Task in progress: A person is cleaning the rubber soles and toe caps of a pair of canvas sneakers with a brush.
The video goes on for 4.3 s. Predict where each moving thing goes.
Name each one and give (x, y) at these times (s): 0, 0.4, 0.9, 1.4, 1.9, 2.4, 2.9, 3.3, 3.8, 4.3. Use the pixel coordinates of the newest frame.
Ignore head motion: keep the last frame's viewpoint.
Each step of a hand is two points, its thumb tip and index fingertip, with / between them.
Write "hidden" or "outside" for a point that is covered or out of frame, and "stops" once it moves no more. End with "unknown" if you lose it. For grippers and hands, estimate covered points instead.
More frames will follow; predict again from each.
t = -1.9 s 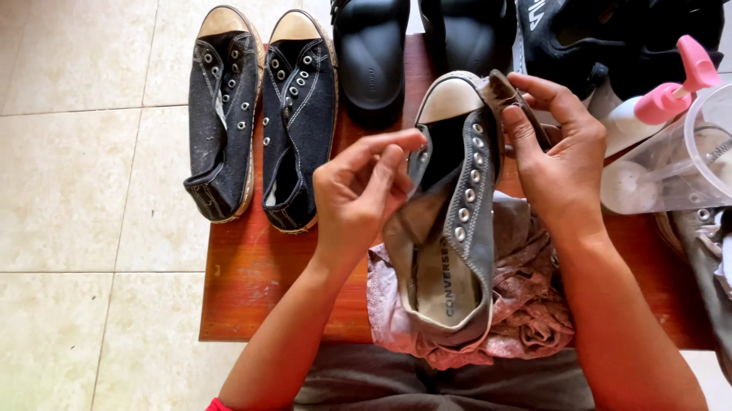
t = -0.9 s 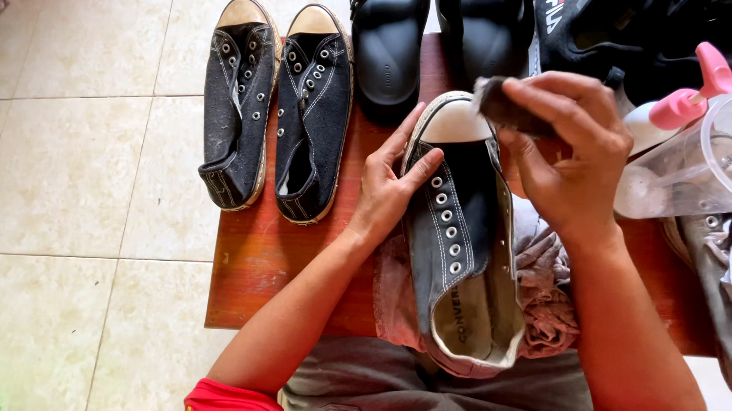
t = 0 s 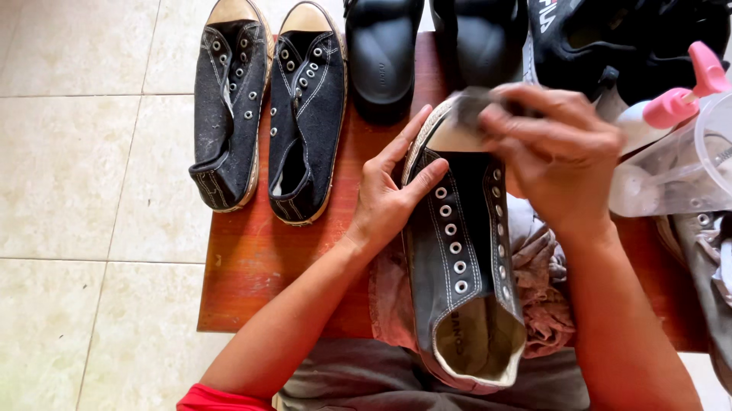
small dark scrubbing brush: (492, 111) (478, 123) (457, 136) (497, 105) (522, 99) (500, 105) (519, 102) (517, 99) (498, 122) (506, 130)
left hand: (445, 163)/(427, 108) (445, 163)/(426, 111) (445, 172)/(425, 114) (449, 174)/(427, 112) (448, 172)/(426, 112) (448, 174)/(428, 111) (452, 181)/(432, 113) (455, 183)/(438, 115) (436, 162)/(421, 115) (440, 166)/(420, 113)
right hand: (500, 115)/(508, 89) (489, 117)/(493, 106) (451, 160)/(448, 150) (484, 123)/(482, 123) (508, 117)/(518, 99) (499, 116)/(514, 91) (515, 102)/(519, 77) (519, 106)/(527, 76) (497, 121)/(507, 107) (505, 139)/(523, 134)

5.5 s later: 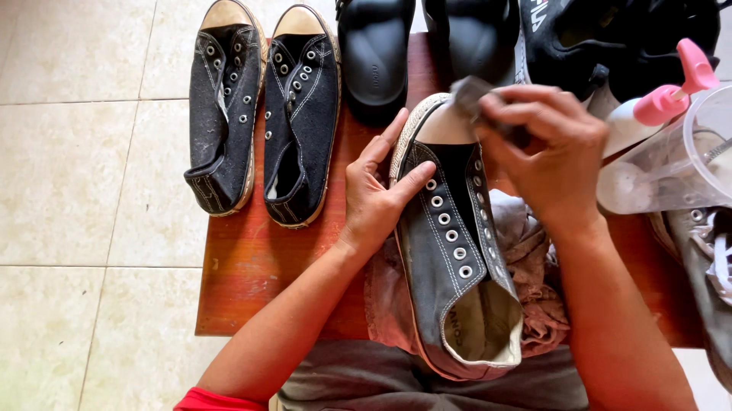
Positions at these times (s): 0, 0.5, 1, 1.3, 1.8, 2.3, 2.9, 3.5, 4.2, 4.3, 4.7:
small dark scrubbing brush: (487, 110) (502, 102) (464, 128) (504, 98) (492, 100) (449, 133) (498, 99) (455, 129) (500, 99) (477, 110) (475, 113)
right hand: (466, 132)/(475, 115) (489, 112)/(503, 91) (470, 124)/(483, 101) (492, 111)/(506, 88) (488, 111)/(508, 85) (452, 139)/(466, 117) (483, 116)/(497, 95) (460, 129)/(478, 107) (490, 114)/(509, 91) (480, 117)/(497, 97) (470, 120)/(490, 99)

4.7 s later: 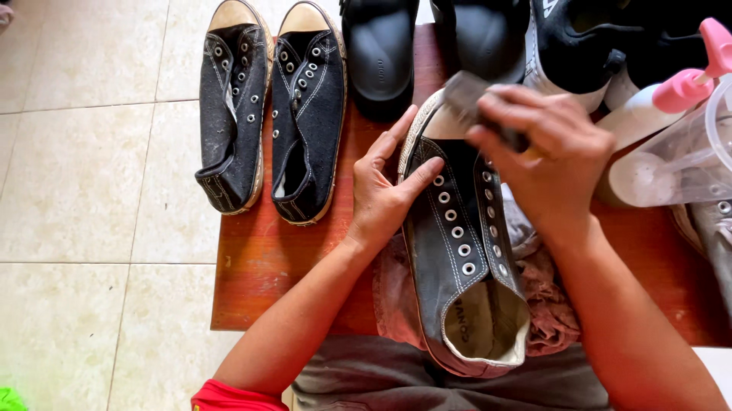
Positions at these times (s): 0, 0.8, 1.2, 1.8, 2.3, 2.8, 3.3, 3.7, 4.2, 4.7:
faded grey-black Converse sneaker without laces: (462, 231) (462, 232) (460, 232) (457, 231) (468, 241) (478, 255) stops
small dark scrubbing brush: (480, 107) (495, 88) (504, 87) (501, 87) (494, 89) (501, 87) (504, 98) stops
left hand: (442, 162)/(414, 109) (442, 166)/(418, 106) (434, 161)/(417, 107) (424, 152)/(421, 110) (403, 142)/(439, 96) (453, 168)/(456, 93) (468, 192)/(458, 95) (469, 190)/(454, 95) (464, 196)/(450, 98) (456, 201)/(446, 100)
right hand: (476, 114)/(495, 92) (512, 99)/(520, 65) (512, 94)/(518, 70) (509, 101)/(509, 77) (503, 105)/(504, 79) (506, 92)/(510, 61) (500, 104)/(501, 81) (496, 108)/(497, 88) (502, 110)/(506, 82) (499, 107)/(504, 81)

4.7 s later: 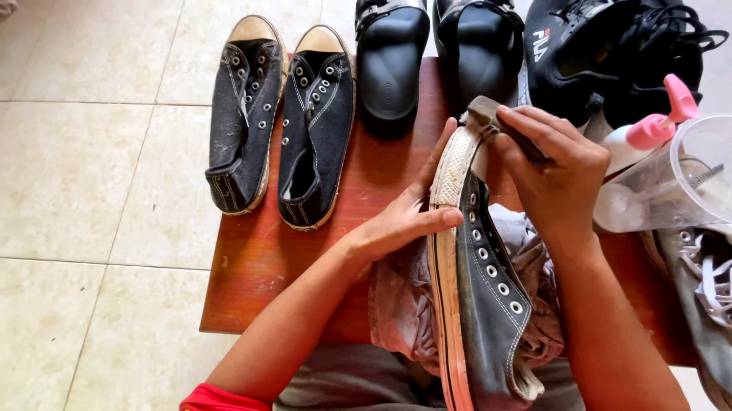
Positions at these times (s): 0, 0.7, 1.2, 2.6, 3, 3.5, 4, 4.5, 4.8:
faded grey-black Converse sneaker without laces: (477, 271) (476, 267) (473, 267) (481, 266) (480, 265) (474, 260) stops
small dark scrubbing brush: (501, 127) (490, 138) (485, 149) (482, 172) (478, 193) (487, 172) (494, 144) (504, 137) (489, 156)
left hand: (458, 214)/(450, 125) (444, 190)/(435, 116) (450, 212)/(440, 111) (453, 235)/(442, 123) (456, 244)/(441, 125) (451, 244)/(444, 123) (448, 243)/(444, 123) (447, 242)/(446, 122) (451, 232)/(441, 119)
right hand: (497, 134)/(502, 113) (490, 146)/(498, 122) (485, 144)/(489, 123) (480, 202)/(479, 170) (482, 220)/(479, 187) (481, 208)/(479, 161) (485, 170)/(488, 133) (497, 154)/(511, 116) (477, 188)/(482, 153)

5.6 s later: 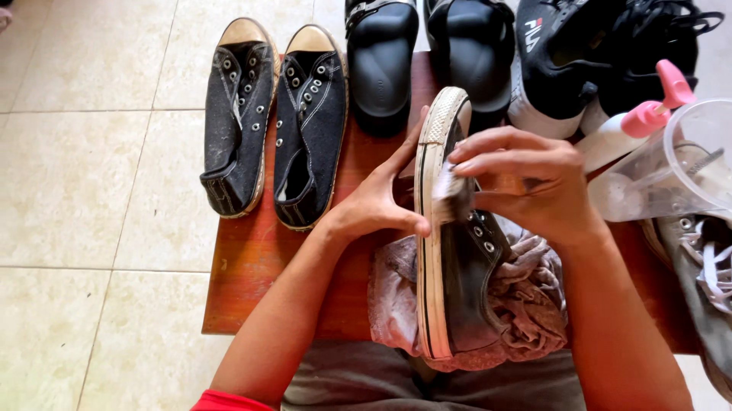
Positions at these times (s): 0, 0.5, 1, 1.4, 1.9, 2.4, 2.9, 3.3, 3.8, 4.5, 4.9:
small dark scrubbing brush: (456, 192) (458, 167) (477, 138) (466, 151) (486, 135) (484, 144) (482, 136) (479, 208) (477, 210) (474, 179) (475, 147)
left hand: (430, 233)/(427, 114) (447, 224)/(428, 105) (462, 218)/(435, 111) (454, 227)/(432, 110) (459, 238)/(444, 129) (458, 235)/(444, 127) (448, 224)/(437, 135) (447, 237)/(436, 127) (443, 258)/(443, 123) (441, 267)/(440, 122) (440, 269)/(440, 123)
right hand: (463, 196)/(468, 160) (464, 198)/(462, 156) (473, 160)/(459, 142) (465, 179)/(454, 159) (479, 151)/(476, 125) (489, 150)/(488, 117) (478, 152)/(479, 122) (485, 210)/(477, 180) (488, 230)/(468, 211) (477, 188)/(476, 151) (474, 168)/(489, 129)

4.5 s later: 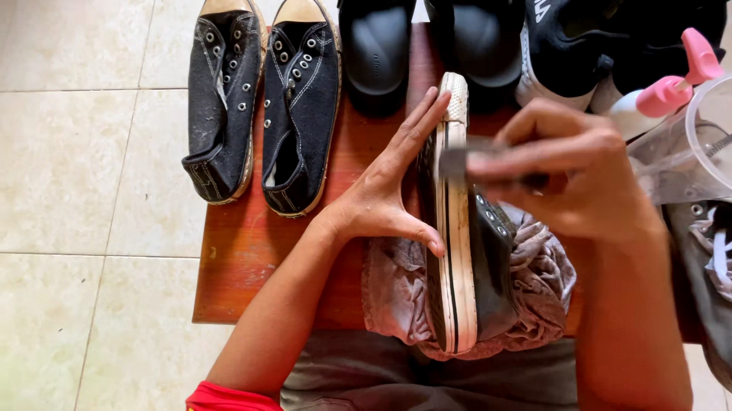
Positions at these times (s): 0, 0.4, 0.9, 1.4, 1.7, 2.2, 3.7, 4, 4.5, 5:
small dark scrubbing brush: (480, 163) (482, 127) (483, 174) (483, 192) (480, 133) (477, 167) (470, 155) (479, 242) (480, 248) (484, 240)
right hand: (484, 173)/(484, 132) (481, 150)/(498, 107) (487, 181)/(492, 141) (490, 210)/(482, 171) (479, 164)/(484, 114) (472, 200)/(462, 168) (461, 187)/(466, 141) (488, 267)/(462, 235) (486, 271)/(465, 239) (495, 251)/(469, 228)

